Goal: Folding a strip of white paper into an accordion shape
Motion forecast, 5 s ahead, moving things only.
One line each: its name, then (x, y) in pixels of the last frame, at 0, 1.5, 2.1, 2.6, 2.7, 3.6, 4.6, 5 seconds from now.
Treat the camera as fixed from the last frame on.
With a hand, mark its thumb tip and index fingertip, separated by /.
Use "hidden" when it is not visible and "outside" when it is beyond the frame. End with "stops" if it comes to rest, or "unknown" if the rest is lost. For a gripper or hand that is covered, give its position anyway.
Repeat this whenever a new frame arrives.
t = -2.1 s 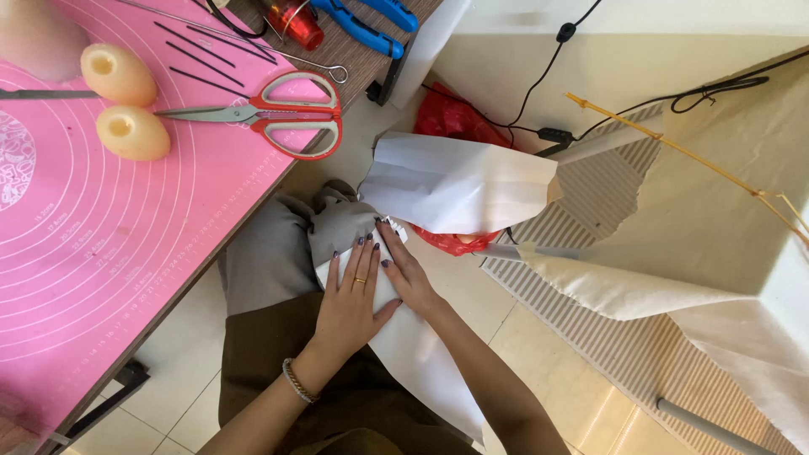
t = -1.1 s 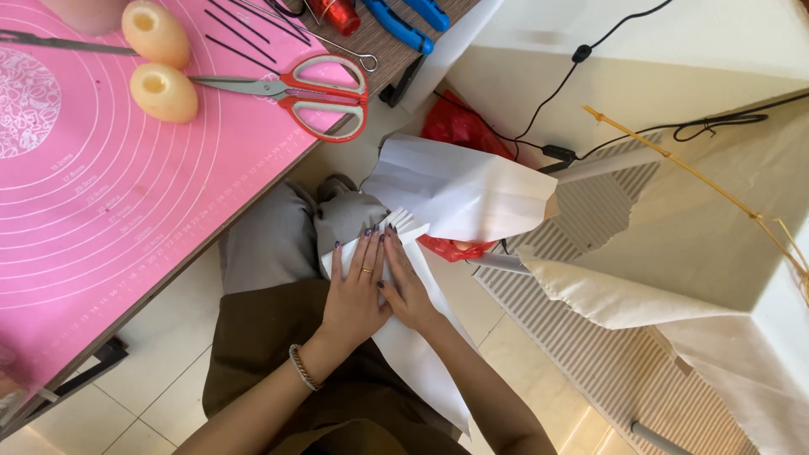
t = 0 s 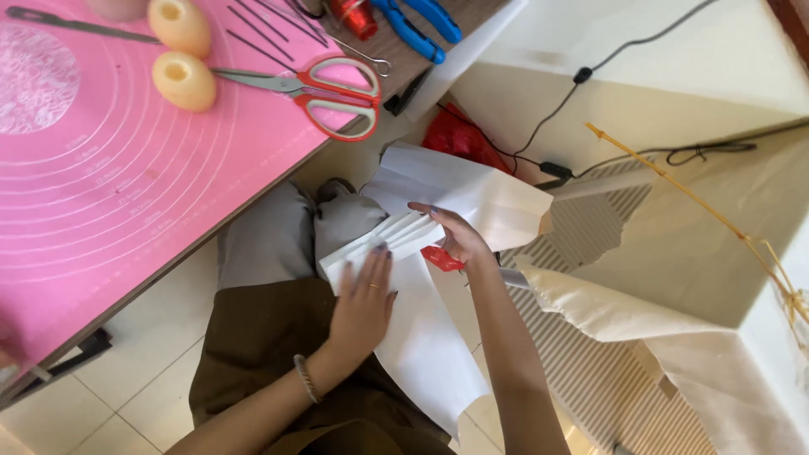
pleated white paper strip: (407, 281) (413, 286) (397, 282) (390, 270) (390, 270) (380, 277) (377, 273) (375, 271)
left hand: (392, 290)/(391, 253) (412, 255)/(406, 222) (405, 240)/(386, 208) (384, 230)/(388, 217) (384, 230)/(387, 219) (372, 229)/(371, 222) (357, 217)/(352, 212) (348, 212)/(349, 209)
right hand: (430, 209)/(415, 205) (453, 210)/(438, 210) (420, 255)/(416, 249) (410, 226)/(411, 220) (410, 226)/(411, 220) (388, 229)/(392, 222) (364, 231)/(369, 225) (361, 229)/(367, 222)

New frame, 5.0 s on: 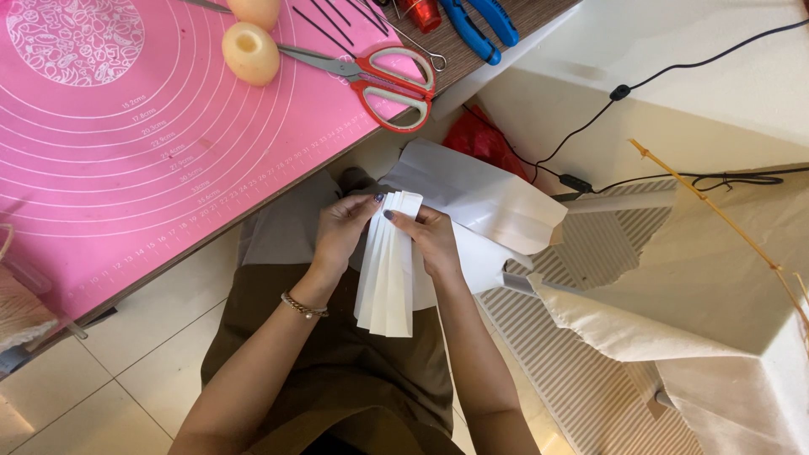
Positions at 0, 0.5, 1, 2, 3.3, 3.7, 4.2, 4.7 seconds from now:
pleated white paper strip: (397, 262) (397, 259) (398, 235) (403, 239) (415, 239) (444, 278) (415, 395) (388, 323)
left hand: (377, 199)/(376, 197) (381, 244)/(365, 216) (378, 262)/(364, 250) (378, 297)/(385, 281) (404, 289)/(416, 277) (396, 303)/(385, 302) (376, 395)/(362, 387) (353, 300)/(344, 286)
right hand: (388, 218)/(394, 212) (385, 215)/(394, 209) (385, 245)/(406, 221) (364, 293)/(396, 249) (404, 315)/(394, 289) (464, 336)/(444, 319) (477, 365)/(476, 365) (424, 299)/(407, 292)

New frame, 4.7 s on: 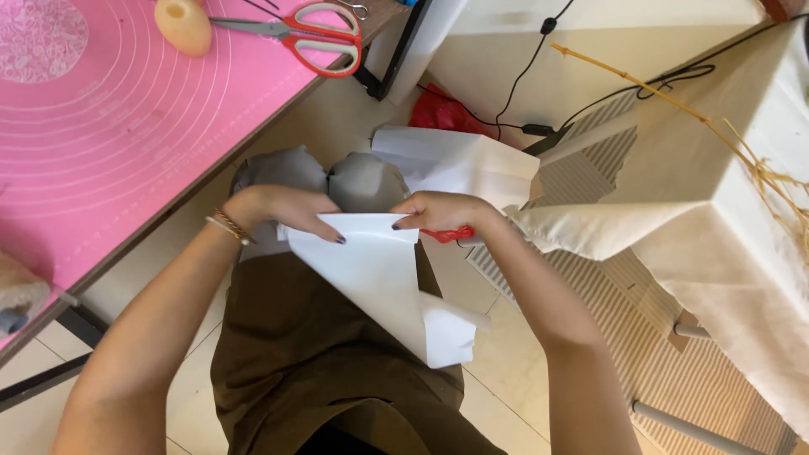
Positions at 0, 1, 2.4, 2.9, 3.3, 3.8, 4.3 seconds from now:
pleated white paper strip: (377, 259) (387, 240) (379, 214) (377, 207) (369, 201) (369, 192) (385, 191)
left hand: (338, 240)/(332, 236) (367, 199)/(361, 217) (371, 234)/(382, 216) (358, 239)/(365, 223) (360, 244)/(374, 229) (365, 240)/(365, 218) (385, 219)/(406, 183)
right hand: (404, 227)/(389, 228) (400, 213)/(416, 199) (410, 241)/(397, 210) (406, 242)/(398, 211) (402, 247)/(394, 216) (399, 251)/(392, 219) (410, 239)/(404, 210)

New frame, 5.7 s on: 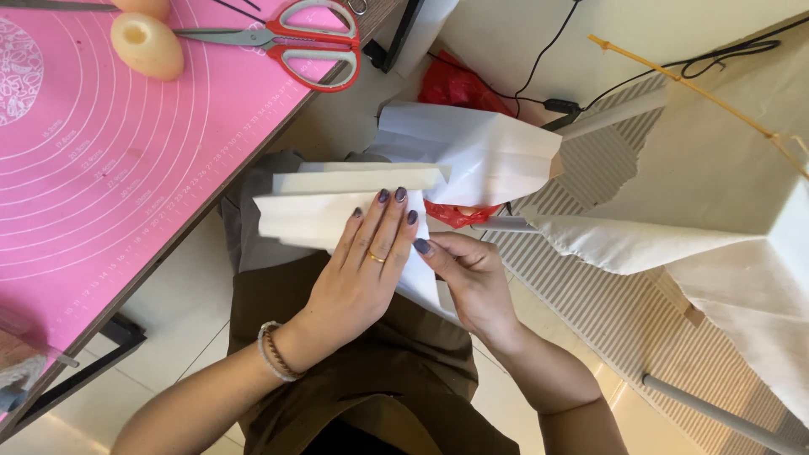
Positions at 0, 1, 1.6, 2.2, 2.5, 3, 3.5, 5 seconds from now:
pleated white paper strip: (367, 221) (401, 241) (388, 236) (388, 233) (385, 233) stops
left hand: (387, 245)/(418, 208) (373, 342)/(369, 289) (300, 240)/(292, 215) (327, 212)/(326, 231) (325, 203)/(327, 213) (326, 209)/(323, 211) (325, 208)/(317, 208) (400, 317)/(424, 282)
right hand: (425, 247)/(414, 240) (478, 219)/(470, 209) (449, 209)/(444, 207) (447, 208)/(441, 206) (443, 207)/(438, 205) (443, 207)/(438, 205) (440, 206)/(439, 203) (444, 215)/(443, 209)

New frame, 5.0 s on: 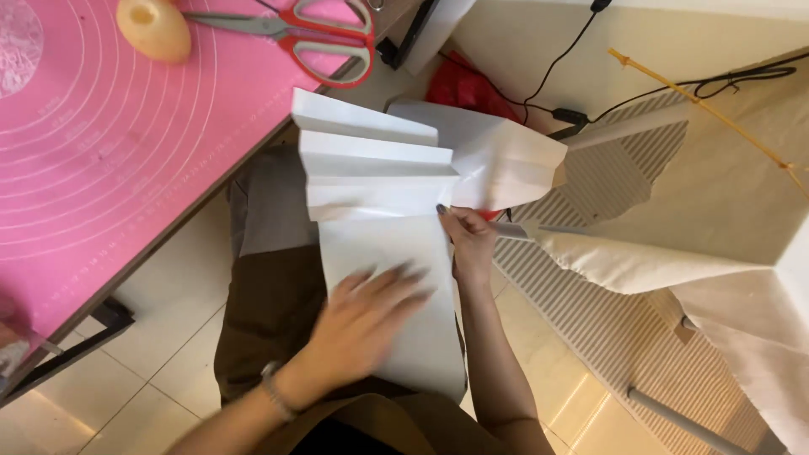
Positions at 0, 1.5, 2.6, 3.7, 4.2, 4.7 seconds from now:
pleated white paper strip: (383, 234) (395, 231) (393, 223) (394, 222) (390, 213) (383, 216)
left hand: (400, 321)/(427, 288) (385, 247)/(378, 193) (343, 183)/(309, 162) (340, 212)/(332, 212) (364, 265)/(376, 271) (364, 263)/(373, 273)
right hand: (446, 217)/(446, 211) (447, 217)/(445, 216) (450, 216)/(451, 216) (457, 196)/(463, 162) (390, 240)/(394, 203) (387, 241)/(384, 220)

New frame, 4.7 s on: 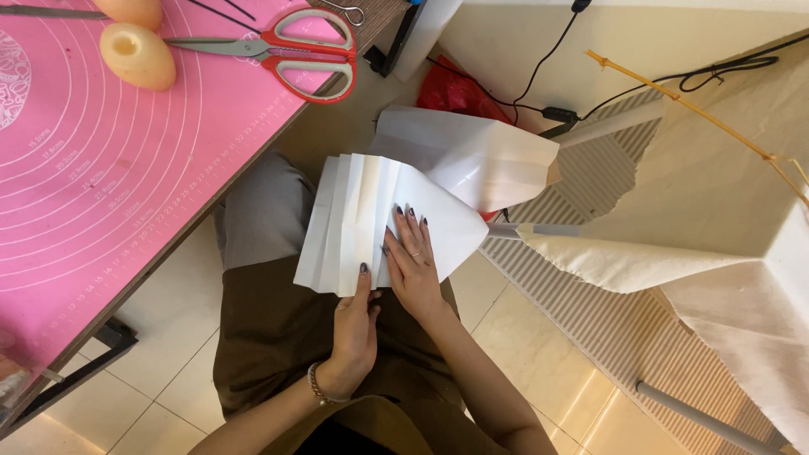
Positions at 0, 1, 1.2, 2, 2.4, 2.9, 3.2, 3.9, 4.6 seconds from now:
pleated white paper strip: (382, 227) (377, 228) (382, 235) (391, 239) (390, 240) (389, 239) (391, 236) (398, 234) (422, 236)
left hand: (366, 275)/(376, 284) (387, 359)/(390, 346) (378, 193)/(380, 154) (344, 224)/(323, 204) (341, 236)/(314, 215) (342, 240)/(321, 218) (349, 247)/(321, 215) (353, 239)/(341, 238) (366, 238)/(354, 242)
right hand: (387, 252)/(383, 231) (389, 245)/(385, 211) (398, 239)/(381, 221) (433, 256)/(450, 238) (448, 254)/(445, 232) (436, 241)/(440, 239) (436, 239)/(443, 238) (446, 241)/(460, 240) (478, 255)/(488, 249)

